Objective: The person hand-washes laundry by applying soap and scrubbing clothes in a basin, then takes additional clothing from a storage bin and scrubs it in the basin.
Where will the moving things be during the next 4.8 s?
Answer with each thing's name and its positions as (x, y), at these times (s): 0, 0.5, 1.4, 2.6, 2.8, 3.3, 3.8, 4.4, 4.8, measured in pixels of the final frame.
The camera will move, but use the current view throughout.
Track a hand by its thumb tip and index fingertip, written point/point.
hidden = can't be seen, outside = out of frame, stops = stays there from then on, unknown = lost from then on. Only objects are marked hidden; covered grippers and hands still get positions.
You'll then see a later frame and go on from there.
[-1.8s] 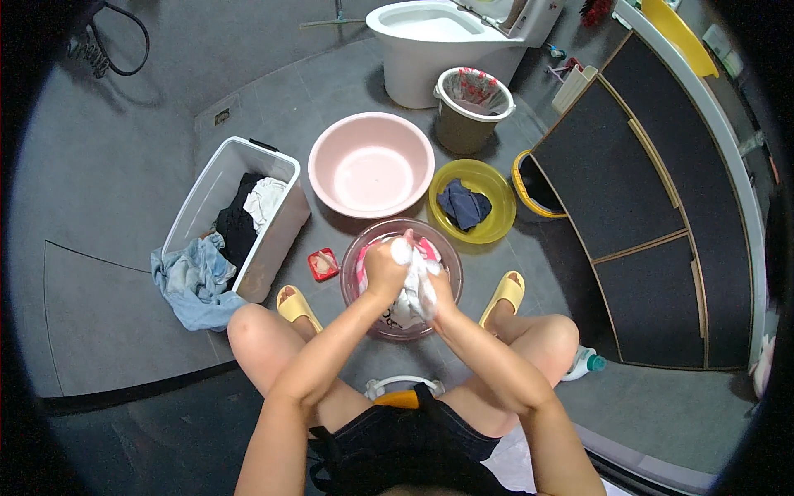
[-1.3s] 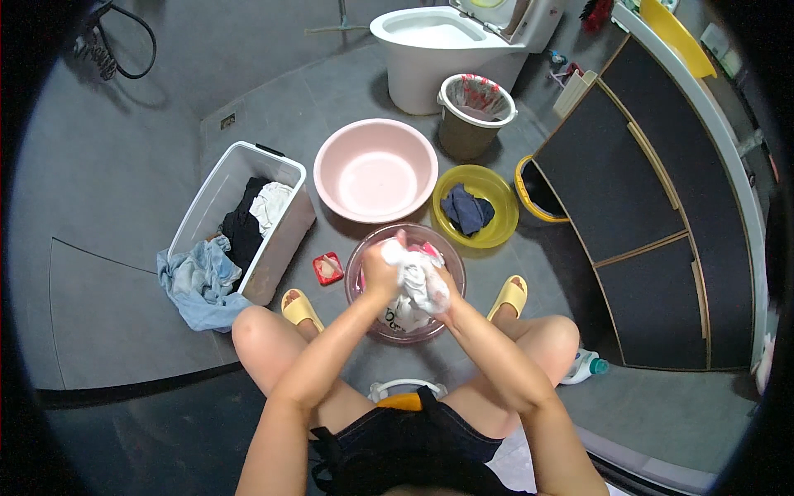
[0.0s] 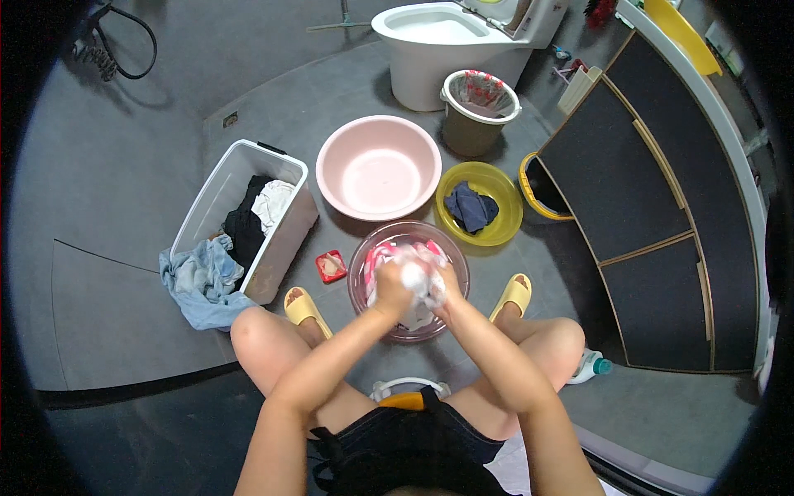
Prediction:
white shirt with black lettering: (417, 288) (405, 288) (417, 289) (409, 293) (415, 291) (410, 286) (406, 296) (399, 296) (408, 292)
left hand: (424, 261)/(421, 267) (410, 234)/(408, 249) (437, 268)/(431, 268) (411, 291)/(409, 286) (415, 282)/(413, 292) (399, 282)/(397, 282) (406, 305)/(401, 301) (376, 290)/(374, 284) (388, 285)/(389, 289)
right hand: (423, 250)/(417, 250) (420, 251)/(408, 253) (436, 263)/(422, 262) (414, 287)/(405, 284) (411, 286)/(400, 283) (414, 278)/(407, 269) (403, 288)/(391, 284) (399, 293)/(389, 287) (419, 284)/(399, 285)

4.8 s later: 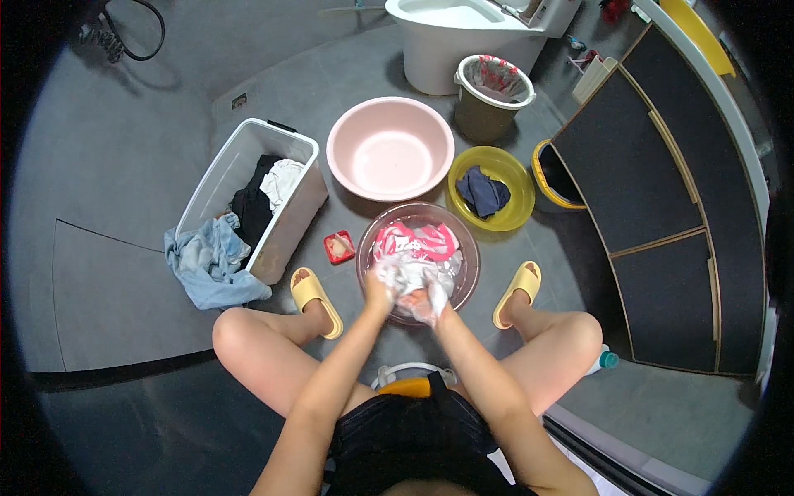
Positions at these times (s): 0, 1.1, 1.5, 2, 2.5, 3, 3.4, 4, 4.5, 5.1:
left hand: (396, 266)/(397, 271) (375, 256)/(386, 260) (411, 281)/(407, 282) (407, 269)/(409, 271) (436, 286)/(429, 290) (372, 234)/(378, 243) (381, 262)/(379, 253) (377, 252)/(377, 251) (397, 302)/(391, 297) (388, 270)/(391, 271)
right hand: (427, 267)/(407, 268) (439, 264)/(426, 266) (411, 273)/(400, 279) (400, 299)/(407, 291) (433, 271)/(417, 276) (479, 244)/(476, 248) (456, 273)/(465, 275) (456, 278)/(456, 277) (419, 268)/(430, 264) (420, 283)/(427, 274)

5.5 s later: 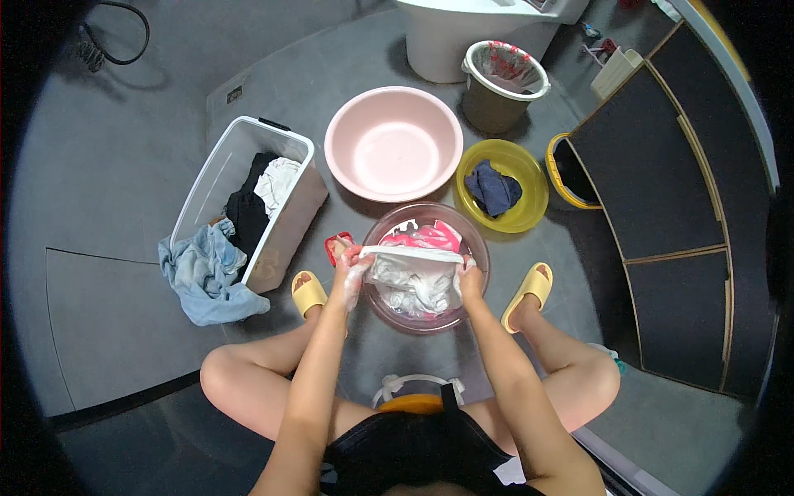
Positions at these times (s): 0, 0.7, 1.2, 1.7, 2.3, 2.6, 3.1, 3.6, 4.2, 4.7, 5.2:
white shirt with black lettering: (414, 275) (418, 283) (444, 278) (450, 279) (421, 281) (441, 281) (437, 283) (424, 296) (414, 283) (416, 280) (429, 277)
pale yellow soap bar: (337, 246) (337, 246) (337, 246) (337, 246) (337, 246) (337, 246) (337, 246) (337, 246) (337, 246) (346, 248) (413, 261)
left hand: (372, 257)/(373, 251) (374, 276)/(365, 266) (411, 286)/(406, 278) (440, 271)/(438, 266) (448, 294)/(449, 283) (412, 287)/(408, 274) (385, 268)/(383, 251) (389, 252)/(393, 243) (367, 245)/(365, 243) (353, 247)/(347, 248) (409, 260)/(403, 250)
right hand: (456, 266)/(461, 262) (473, 264)/(468, 267) (495, 252)/(486, 253) (481, 254)/(459, 260) (451, 275)/(457, 273) (462, 270)/(463, 267) (515, 270)/(515, 266) (478, 308)/(468, 293) (433, 274)/(425, 270) (447, 264)/(438, 260) (459, 265)/(447, 257)

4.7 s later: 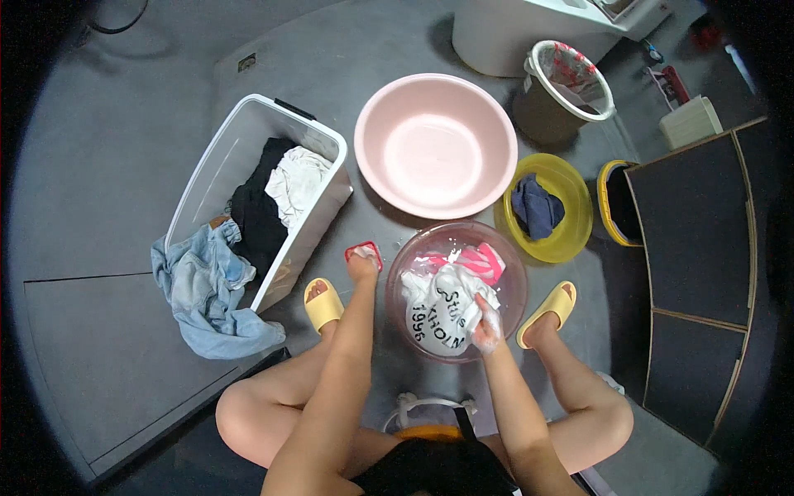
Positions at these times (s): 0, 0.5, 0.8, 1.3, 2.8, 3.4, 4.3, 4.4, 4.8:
white shirt with black lettering: (443, 306) (460, 307) (468, 311) (476, 311) (448, 327) (449, 330) (465, 331) (465, 332) (460, 321)
pale yellow soap bar: (362, 255) (443, 286) (509, 310) (535, 324) hidden hidden hidden hidden (486, 340)
left hand: (369, 254)/(362, 254) (440, 287)/(434, 275) (461, 293)/(465, 268) (450, 287)/(454, 276) (482, 340)/(478, 308) (481, 354)/(478, 320) (456, 325)/(464, 325) (483, 346)/(491, 338) (437, 303)/(439, 290)
right hand: (480, 293)/(469, 284) (495, 297)/(482, 285) (491, 309)/(490, 294) (521, 313)/(519, 298) (497, 315)/(459, 302) (502, 318)/(463, 311) (502, 321)/(472, 313) (513, 320)/(485, 316) (510, 308)/(482, 297)

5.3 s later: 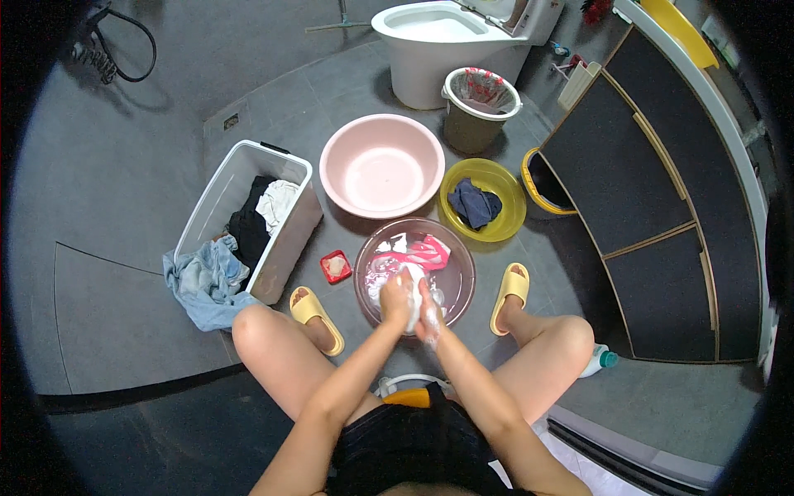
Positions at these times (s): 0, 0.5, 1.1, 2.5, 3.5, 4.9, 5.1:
left hand: (408, 272)/(410, 285) (415, 278)/(412, 290) (431, 287)/(426, 295) (412, 272)/(409, 284) (442, 289)/(436, 299) (405, 272)/(420, 275) (398, 277)/(394, 261)
right hand: (425, 278)/(403, 279) (430, 278)/(408, 276) (435, 281)/(413, 280) (434, 278)/(418, 268) (439, 275)/(415, 277) (440, 273)/(425, 266) (452, 266)/(427, 260)

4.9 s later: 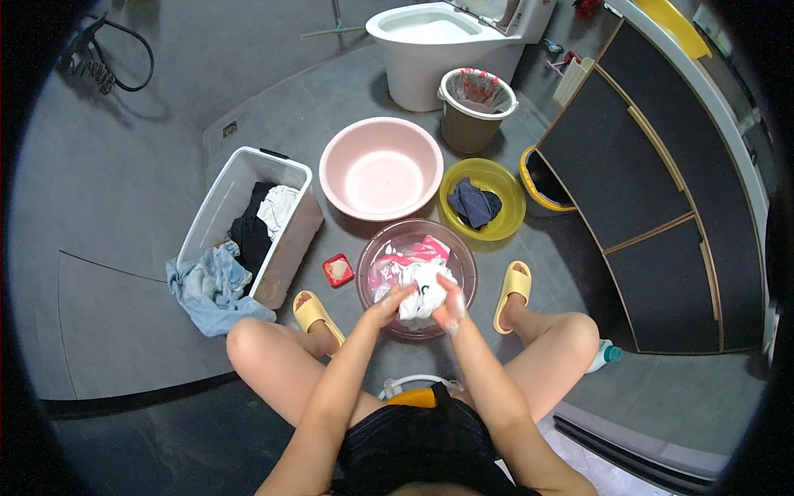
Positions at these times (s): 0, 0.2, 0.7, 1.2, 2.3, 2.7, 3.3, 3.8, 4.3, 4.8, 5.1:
white shirt with black lettering: (421, 291) (414, 285) (414, 292) (411, 293) (409, 299) (400, 289) (411, 293) (403, 289) (397, 294) (419, 277) (410, 280)
left hand: (405, 273)/(420, 276) (398, 279)/(393, 263) (409, 263)/(406, 273) (402, 261)/(396, 266) (435, 282)/(432, 283) (430, 277)/(428, 280) (398, 272)/(396, 259) (425, 277)/(420, 287) (422, 280)/(423, 290) (410, 278)/(411, 276) (381, 268)/(383, 258)
right hand: (439, 273)/(424, 267) (451, 265)/(427, 260) (423, 285)/(410, 280) (415, 287)/(400, 284) (431, 281)/(409, 283) (438, 272)/(418, 274) (438, 267)/(413, 272) (434, 274)/(414, 270) (435, 276)/(415, 277) (428, 275)/(420, 271) (444, 270)/(431, 268)

